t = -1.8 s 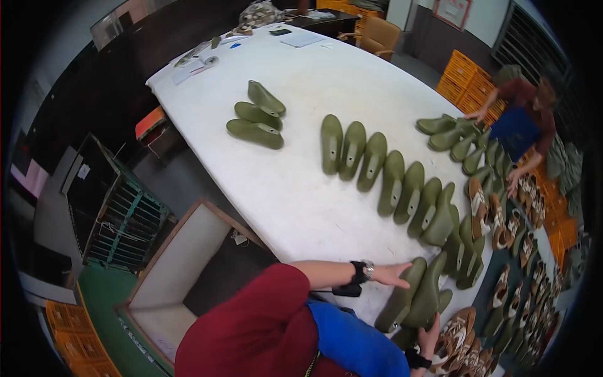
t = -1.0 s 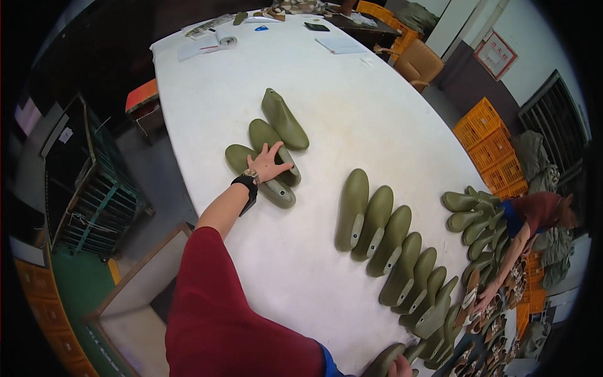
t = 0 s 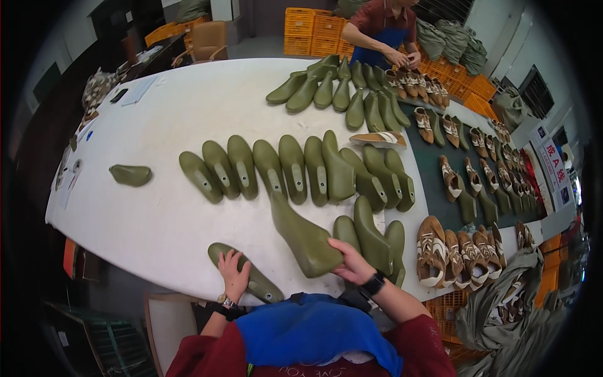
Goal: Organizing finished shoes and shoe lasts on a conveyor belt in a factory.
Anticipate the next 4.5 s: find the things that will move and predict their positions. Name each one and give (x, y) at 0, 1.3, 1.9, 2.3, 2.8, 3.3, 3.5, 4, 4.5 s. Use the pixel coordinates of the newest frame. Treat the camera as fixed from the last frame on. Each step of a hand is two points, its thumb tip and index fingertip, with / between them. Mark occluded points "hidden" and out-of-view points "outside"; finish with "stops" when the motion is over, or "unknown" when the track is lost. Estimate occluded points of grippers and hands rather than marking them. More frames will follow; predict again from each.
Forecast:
green shoe last: (245, 273) (321, 249) stops
green shoe last: (303, 236) (348, 249) stops
green shoe last: (131, 174) (131, 174) (132, 177) (139, 194) (230, 255) (289, 254) (289, 258) (305, 247) (305, 247)
left hand: (248, 264)/(240, 255) (309, 235)/(314, 229) (137, 176)/(138, 172) (151, 205)/(143, 183) (246, 259)/(225, 233) (291, 256)/(270, 233) (293, 269)/(272, 243) (361, 206)/(352, 183) (382, 194)/(363, 175)
right hand: (331, 240)/(318, 242) (331, 276)/(330, 249) (334, 285)/(337, 258) (330, 285)/(333, 257) (346, 303)/(352, 284) (402, 359)/(406, 349) (413, 342)/(416, 332) (411, 199)/(412, 183) (391, 195)/(397, 182)

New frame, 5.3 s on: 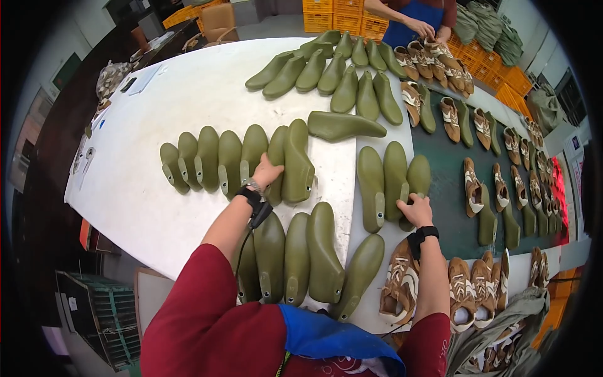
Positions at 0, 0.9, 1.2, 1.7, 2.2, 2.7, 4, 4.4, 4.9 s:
green shoe last: (173, 168) (177, 165) (172, 166) (220, 155) (240, 156) stops
green shoe last: (189, 160) (194, 150) (190, 163) (240, 137) (259, 129) stops
green shoe last: (208, 157) (208, 157) (208, 157) (260, 141) (276, 137) stops
green shoe last: (230, 163) (230, 163) (230, 163) (277, 160) (288, 155) stops
green shoe last: (253, 155) (253, 155) (253, 155) (301, 170) (314, 162) stops
green shoe last: (276, 162) (331, 174) (331, 174) (329, 172) (339, 170) (339, 170) hidden hidden hidden
green shoe last: (298, 162) (356, 180) stops
green shoe last: (416, 188) (429, 186) (426, 184) (425, 185) (421, 196) (429, 203) (439, 192) stops
brown and white sneaker: (399, 281) (399, 281) (399, 281) (399, 281) (399, 281) (399, 281) (388, 267) (465, 298) (507, 308)
left hand: (281, 166)/(270, 155) (207, 158)/(194, 146) (178, 177)/(164, 170) (222, 169)/(209, 154) (242, 187)/(230, 165) (280, 289)/(281, 270) (369, 270)/(378, 250) (449, 295)/(461, 286) (489, 313)/(504, 309)
right hand: (400, 204)/(409, 198) (414, 203)/(424, 196) (410, 204)/(420, 197) (407, 201)/(418, 196) (418, 202)/(419, 195) (442, 215)/(436, 210) (458, 355)/(461, 347) (486, 335)/(501, 317) (495, 321)/(508, 312)

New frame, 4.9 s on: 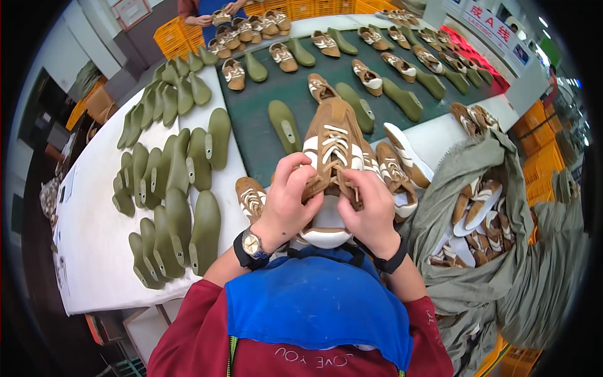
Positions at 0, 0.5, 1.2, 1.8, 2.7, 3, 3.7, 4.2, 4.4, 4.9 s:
brown and white sneaker: (331, 170) (323, 179) (322, 182) (319, 144) (270, 110) stops
brown and white sneaker: hidden hidden hidden hidden hidden (459, 212) (456, 191) (383, 186) (377, 172) (354, 177)
left hand: (318, 191)/(313, 173) (306, 181)/(294, 161) (307, 198)/(320, 193) (310, 206)/(298, 179) (245, 135)/(245, 123) (274, 171)/(277, 153) (397, 212)/(412, 187) (361, 189)/(366, 178) (362, 193)/(348, 151) (354, 177)/(364, 172)
right hand: (346, 197)/(346, 173) (343, 190)/(326, 172) (353, 190)/(360, 169) (344, 171)/(358, 138) (429, 261)/(433, 257) (450, 215)/(459, 210) (421, 242)/(435, 235) (385, 209)/(398, 187) (398, 189)/(412, 170) (388, 186)/(404, 166)

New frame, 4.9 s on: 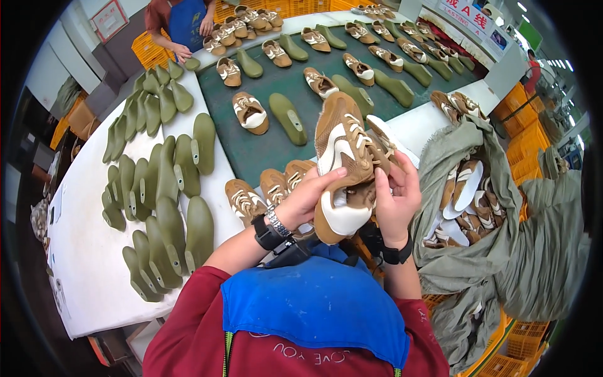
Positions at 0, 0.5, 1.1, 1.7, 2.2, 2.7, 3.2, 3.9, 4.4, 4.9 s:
brown and white sneaker: (344, 167) (333, 169) (317, 170) (332, 177) (181, 127) (160, 126) stops
left hand: (344, 167)/(353, 162) (320, 213)/(312, 180) (239, 178)/(267, 155) (269, 231)/(276, 177) (184, 147)/(166, 122) (268, 184)/(266, 167) (345, 239)/(358, 217) (364, 232)/(373, 210) (376, 230)/(383, 210) (360, 230)/(369, 208)
right hand: (378, 172)/(392, 152) (371, 158)/(383, 135) (387, 143)/(384, 134) (405, 136)/(396, 123) (430, 192)/(426, 187) (435, 233)/(441, 225) (403, 226)/(403, 219) (437, 206)/(456, 198) (478, 189)/(483, 181) (461, 198)/(464, 198)

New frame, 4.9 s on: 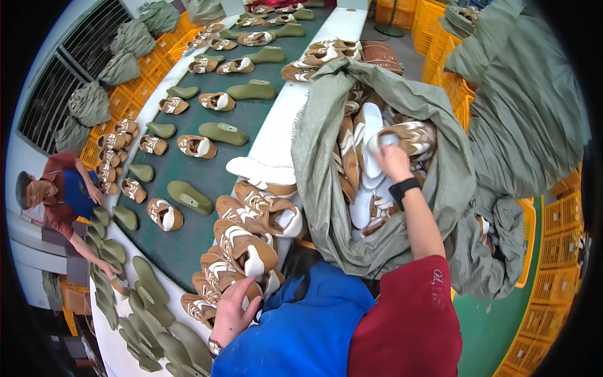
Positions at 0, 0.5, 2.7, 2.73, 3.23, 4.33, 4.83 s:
brown and white sneaker: hidden hidden (415, 128) (403, 128) (266, 250) (206, 269) (190, 302)
left hand: (260, 301)/(253, 280) (263, 297)/(260, 276) (267, 290)/(263, 268) (267, 288)/(263, 266) (230, 279)/(244, 257) (199, 289)/(184, 277) (157, 298)/(162, 269)
right hand: (378, 156)/(382, 152) (405, 177)/(401, 170) (478, 143)/(468, 138) (475, 140)/(464, 135) (282, 172)/(277, 180) (234, 269)/(221, 256) (222, 303)/(207, 301)

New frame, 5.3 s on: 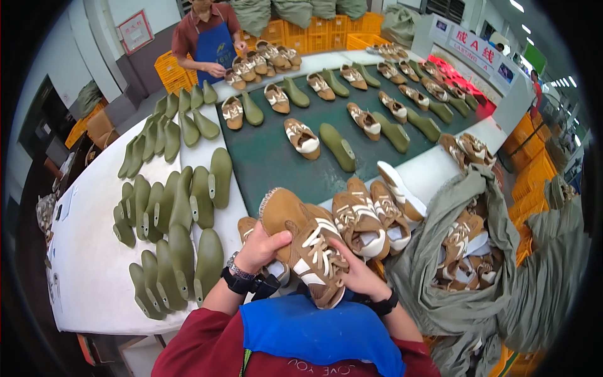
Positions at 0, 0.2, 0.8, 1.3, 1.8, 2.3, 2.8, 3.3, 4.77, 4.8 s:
green shoe last: (220, 177) (220, 177) (220, 177) (220, 175) (285, 161) (298, 161) stops
brown and white sneaker: (303, 245) (304, 244) (295, 221) (390, 200) (394, 216) (357, 165) (259, 175) (263, 150) (292, 157) (292, 157)
left hand: (288, 234)/(291, 204) (273, 230)/(273, 216) (266, 195)/(268, 188) (220, 188)/(212, 169) (300, 175)/(297, 165) (319, 214)/(326, 190) (261, 181)/(264, 171) (272, 170)/(260, 156) (250, 193)/(253, 170) (269, 194)/(274, 170)
right hand: (333, 275)/(329, 242) (354, 269)/(346, 245) (336, 272)/(352, 257) (403, 240)/(415, 237) (400, 256)/(413, 256) (335, 239)/(345, 224) (397, 253)/(401, 236) (418, 266)/(423, 252) (429, 258)/(438, 257) (425, 252)/(438, 251)

